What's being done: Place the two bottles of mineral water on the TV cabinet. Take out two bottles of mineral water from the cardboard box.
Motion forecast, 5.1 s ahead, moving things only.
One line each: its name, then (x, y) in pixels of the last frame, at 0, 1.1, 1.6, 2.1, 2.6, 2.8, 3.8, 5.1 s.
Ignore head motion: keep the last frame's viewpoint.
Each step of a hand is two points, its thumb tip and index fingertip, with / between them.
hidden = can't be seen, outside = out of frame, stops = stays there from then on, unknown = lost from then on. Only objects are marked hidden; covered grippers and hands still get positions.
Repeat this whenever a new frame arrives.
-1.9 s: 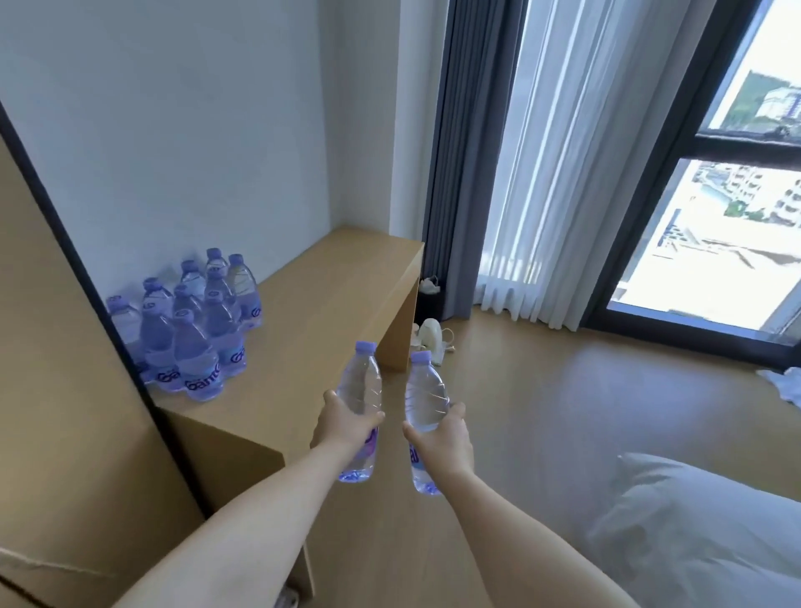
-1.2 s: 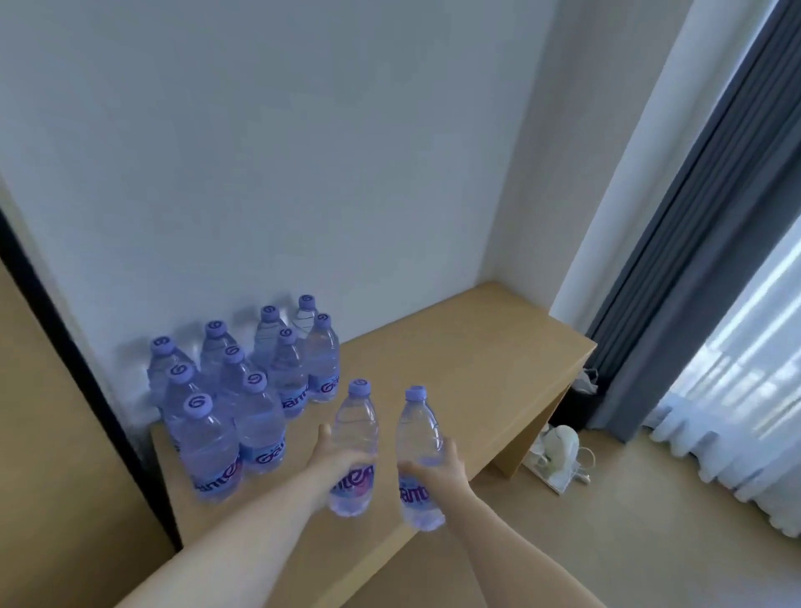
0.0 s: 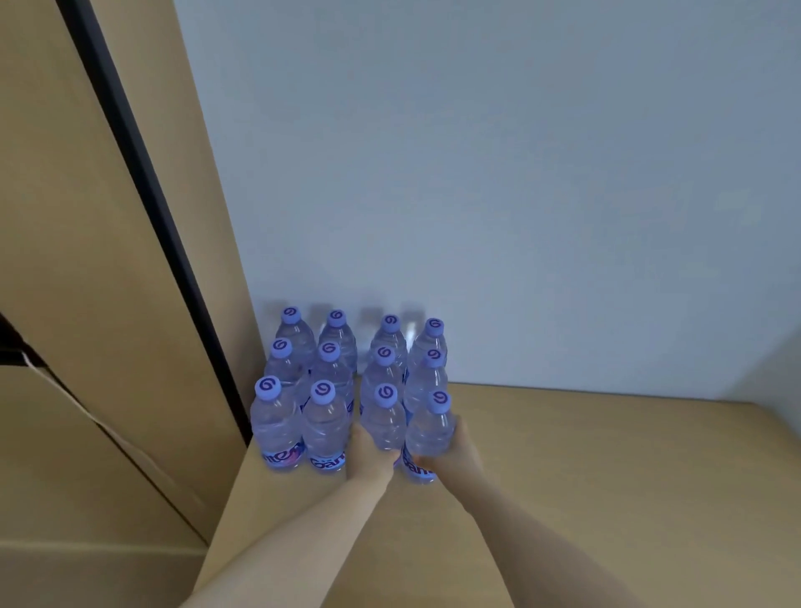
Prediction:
left hand: (395, 442)/(384, 437) (386, 453)/(380, 455) (276, 511)/(278, 515) unknown
right hand: (420, 447)/(430, 443) (411, 456)/(431, 442) (337, 505)/(340, 513) unknown

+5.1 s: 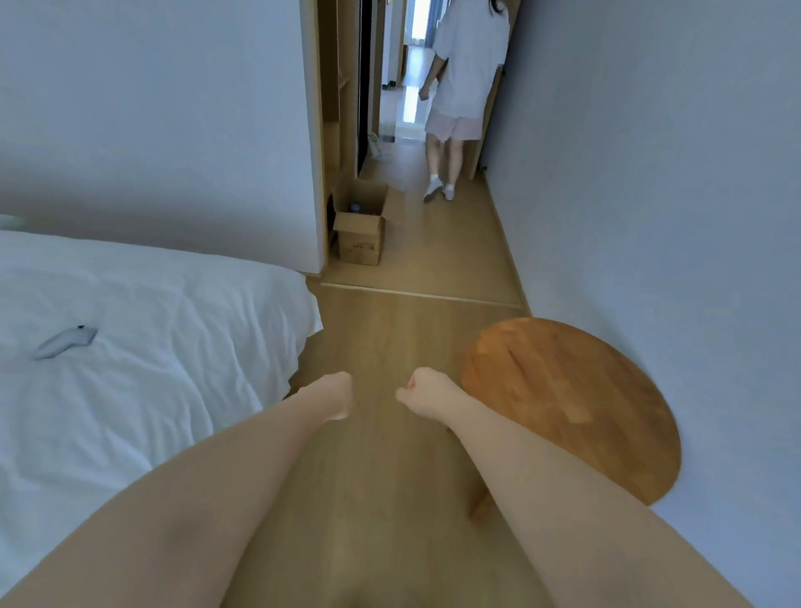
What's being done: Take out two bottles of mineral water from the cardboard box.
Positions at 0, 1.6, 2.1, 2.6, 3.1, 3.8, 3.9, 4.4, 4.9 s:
clear water bottle with blue cap: hidden hidden hidden hidden (349, 243) (349, 243) (349, 243) (350, 244) (372, 232)

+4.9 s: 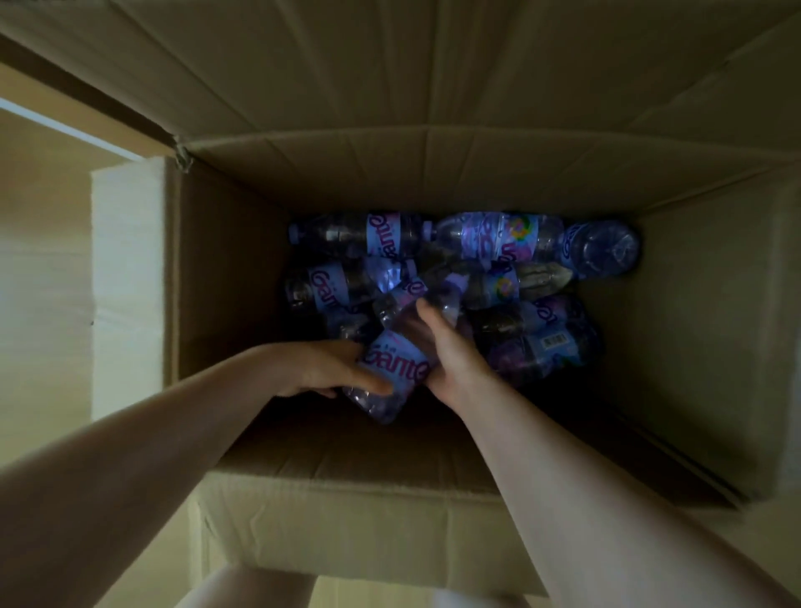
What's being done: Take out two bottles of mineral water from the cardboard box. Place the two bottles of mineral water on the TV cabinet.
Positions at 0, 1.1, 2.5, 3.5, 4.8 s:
clear water bottle with blue cap: (403, 353) (355, 297) hidden hidden hidden
left hand: (403, 396)/(401, 367) (373, 321)/(350, 295) unknown
right hand: (410, 302)/(406, 302) (402, 272)/(431, 293) unknown

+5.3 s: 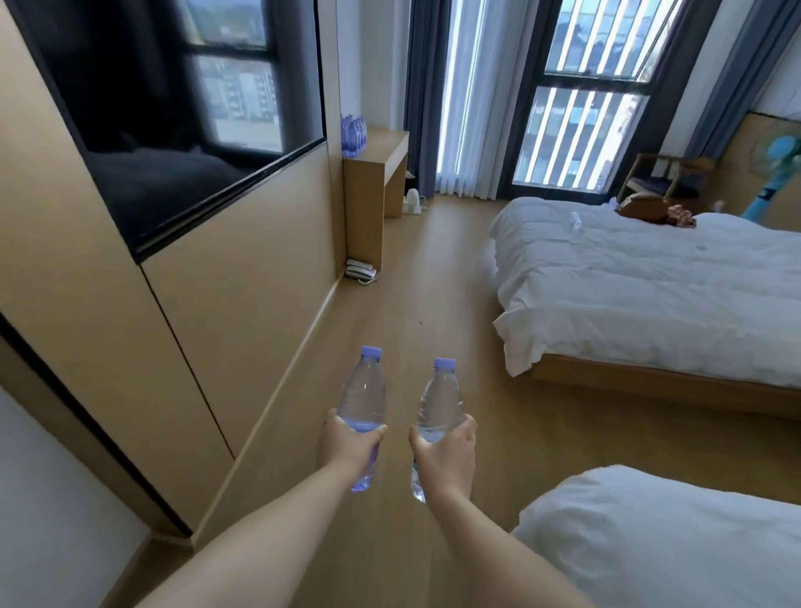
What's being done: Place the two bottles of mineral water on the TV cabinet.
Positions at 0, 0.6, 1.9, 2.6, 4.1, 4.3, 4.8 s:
clear water bottle with blue cap: (363, 416) (363, 253) (407, 151) (427, 141) (368, 127) (366, 128) (354, 127)
clear water bottle with blue cap: (437, 426) (411, 254) (436, 153) (441, 140) (371, 124) (368, 125) (357, 125)
left hand: (387, 426)/(352, 416) (378, 260)/(357, 260) (415, 154)/(403, 155) (433, 143)/(423, 146) (372, 130)/(363, 127) (370, 129)/(362, 130) (356, 132)/(357, 130)
right hand: (410, 422)/(458, 415) (396, 251)/(425, 254) (430, 154)/(440, 155) (435, 139)/(443, 140) (373, 125)/(367, 125) (371, 127)/(365, 127) (361, 127)/(359, 127)

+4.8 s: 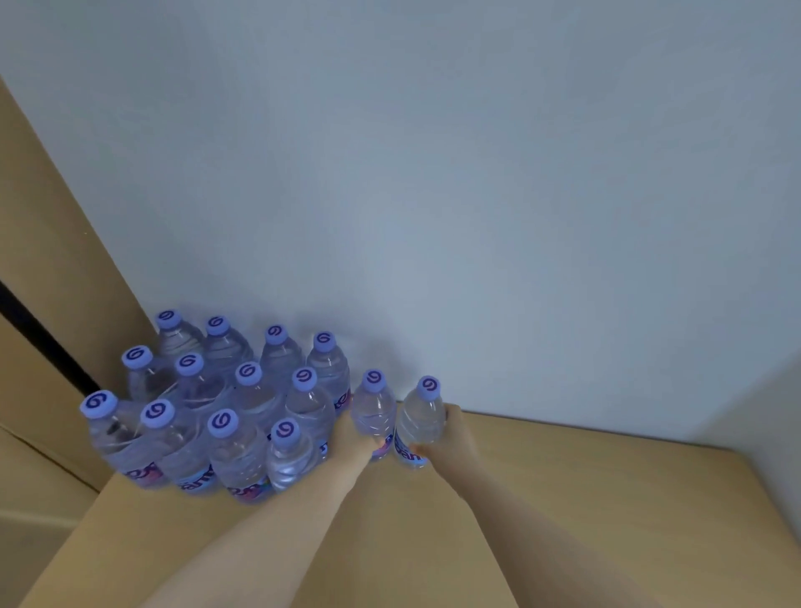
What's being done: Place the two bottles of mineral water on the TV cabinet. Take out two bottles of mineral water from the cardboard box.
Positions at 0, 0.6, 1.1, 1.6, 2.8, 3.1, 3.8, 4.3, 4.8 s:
clear water bottle with blue cap: (373, 414) (375, 381) (374, 382) (374, 382) hidden hidden hidden hidden hidden
clear water bottle with blue cap: (419, 421) (418, 387) (418, 389) (418, 389) hidden hidden hidden hidden hidden
left hand: (376, 431)/(375, 433) (384, 404)/(367, 392) (372, 425)/(375, 431) (330, 521)/(330, 529) unknown
right hand: (418, 443)/(429, 433) (417, 412)/(427, 385) (423, 419)/(429, 412) (370, 516)/(369, 519) outside outside outside outside outside

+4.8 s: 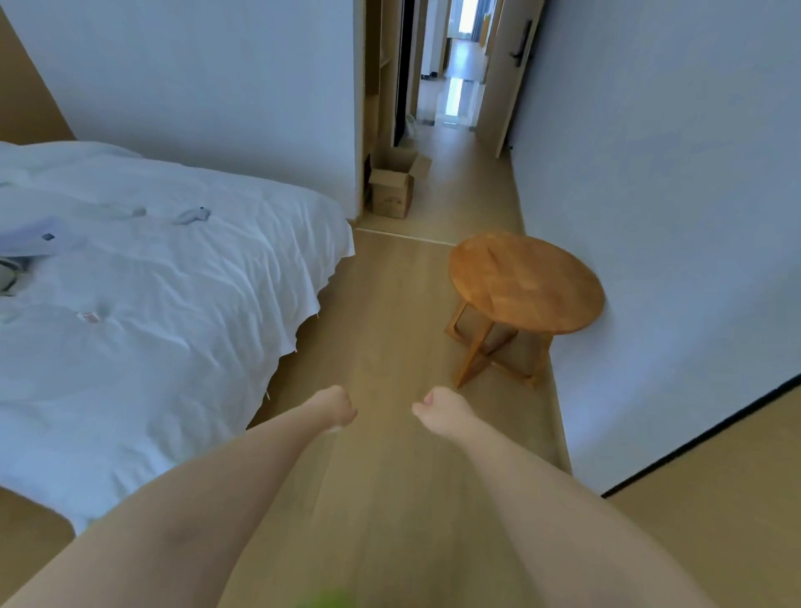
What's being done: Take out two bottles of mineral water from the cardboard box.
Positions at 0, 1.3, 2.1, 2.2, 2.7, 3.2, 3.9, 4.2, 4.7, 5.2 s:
right hand: (414, 403)/(426, 403) (412, 144)/(417, 151) (428, 118)/(430, 125) (430, 117)/(432, 123) unknown

